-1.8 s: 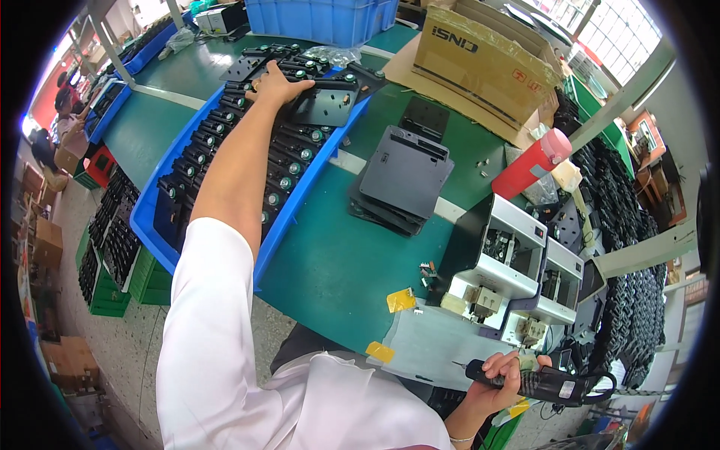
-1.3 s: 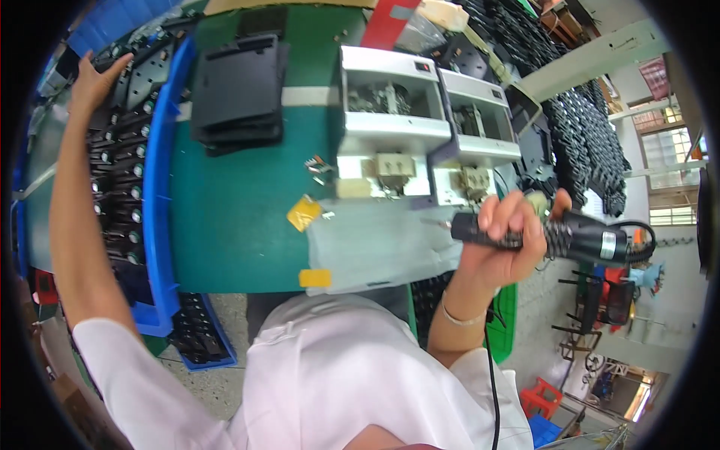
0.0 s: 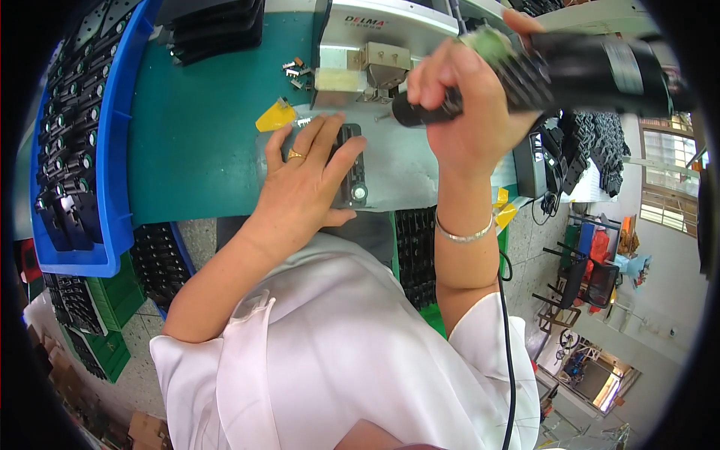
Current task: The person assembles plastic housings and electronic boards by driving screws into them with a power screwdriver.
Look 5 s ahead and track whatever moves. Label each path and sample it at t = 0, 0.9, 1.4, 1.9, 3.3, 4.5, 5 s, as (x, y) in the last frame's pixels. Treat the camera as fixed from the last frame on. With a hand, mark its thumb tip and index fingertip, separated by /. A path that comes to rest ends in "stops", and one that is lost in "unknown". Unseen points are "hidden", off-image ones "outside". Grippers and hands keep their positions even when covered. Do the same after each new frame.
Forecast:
black power screwdriver: (546, 77) (490, 164) (480, 202) (543, 113) (504, 188) (579, 206) (584, 166)
black plastic housing plate: (326, 166) (312, 164) stops
left hand: (343, 213)/(361, 144) (336, 212)/(354, 202) (350, 213)/(356, 202) (352, 201)/(362, 196) (336, 219)/(361, 188) (333, 217)/(356, 190) (331, 217)/(353, 190)
right hand: (459, 50)/(507, 5) (405, 147)/(451, 107) (386, 165)/(434, 147) (493, 63)/(545, 47) (426, 167)/(475, 121) (568, 164)/(602, 165) (559, 123)/(602, 125)

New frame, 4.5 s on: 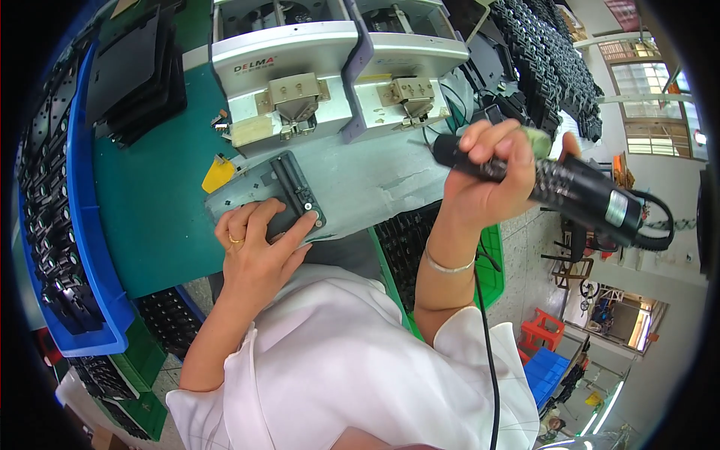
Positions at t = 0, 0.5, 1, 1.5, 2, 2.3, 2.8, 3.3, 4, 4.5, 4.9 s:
black power screwdriver: (546, 183) (542, 136) (543, 139) (534, 86) (413, 206) (388, 212) (374, 215) (494, 213) (544, 142) (547, 127) (531, 127)
left hand: (300, 250)/(311, 222) (299, 250)/(308, 221) (298, 251)/(310, 221) (290, 260)/(293, 228) (276, 259)/(277, 240) stops
right hand: (520, 141)/(566, 127) (501, 95)/(555, 81) (503, 96)/(553, 83) (475, 69)/(515, 39) (336, 206)/(387, 120) (289, 220)/(335, 137) (275, 223)/(294, 184) (425, 186)/(494, 139) (502, 101)/(553, 91) (492, 85)/(544, 69) (490, 97)/(533, 64)

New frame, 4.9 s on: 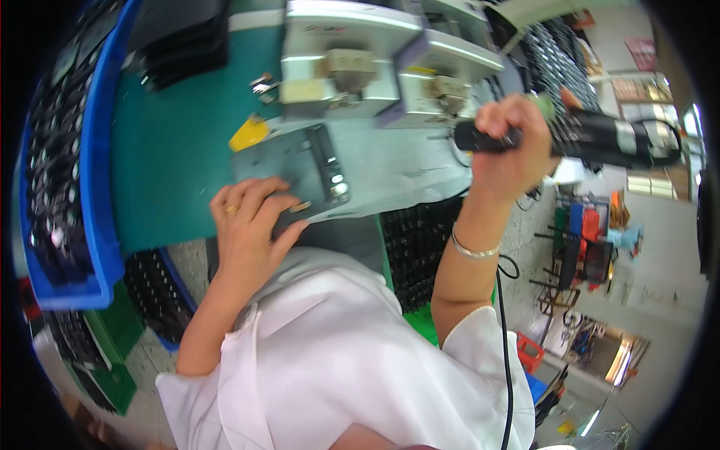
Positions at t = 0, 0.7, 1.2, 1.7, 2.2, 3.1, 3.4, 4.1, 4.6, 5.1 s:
black power screwdriver: (557, 135) (397, 199) (387, 193) (441, 208) (503, 187) (501, 172) (495, 168) (532, 158) (513, 100) (504, 72)
black plastic housing plate: (290, 175) (290, 173) (288, 170) (284, 186) (167, 1) (177, 6) stops
black plastic housing plate: hidden hidden hidden (105, 19) (105, 19) (105, 19) (105, 19) hidden (187, 116) (268, 184)
left hand: (296, 224)/(287, 205) (305, 223)/(296, 205) (300, 226)/(287, 194) (280, 240)/(257, 180) (182, 58)/(120, 38) unknown
right hand: (528, 103)/(564, 84) (308, 196)/(378, 116) (290, 187)/(333, 146) (348, 196)/(401, 156) (466, 169)/(502, 132) (456, 150)/(490, 121) (450, 155)/(478, 122) (501, 133)/(536, 110) (451, 60)/(503, 35) (416, 38)/(477, 6)

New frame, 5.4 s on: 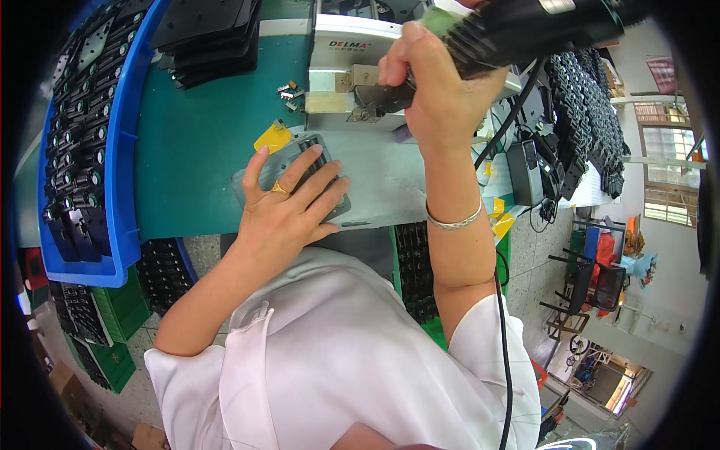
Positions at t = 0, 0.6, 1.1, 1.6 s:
black power screwdriver: (495, 43) (479, 161) (481, 163) (486, 168)
left hand: (328, 233)/(341, 188) (330, 233)/(340, 212) (336, 214)/(342, 199) (339, 214)/(331, 203)
right hand: (407, 30)/(424, 6) (405, 147)/(453, 90) (434, 138)/(484, 96) (443, 141)/(492, 105)

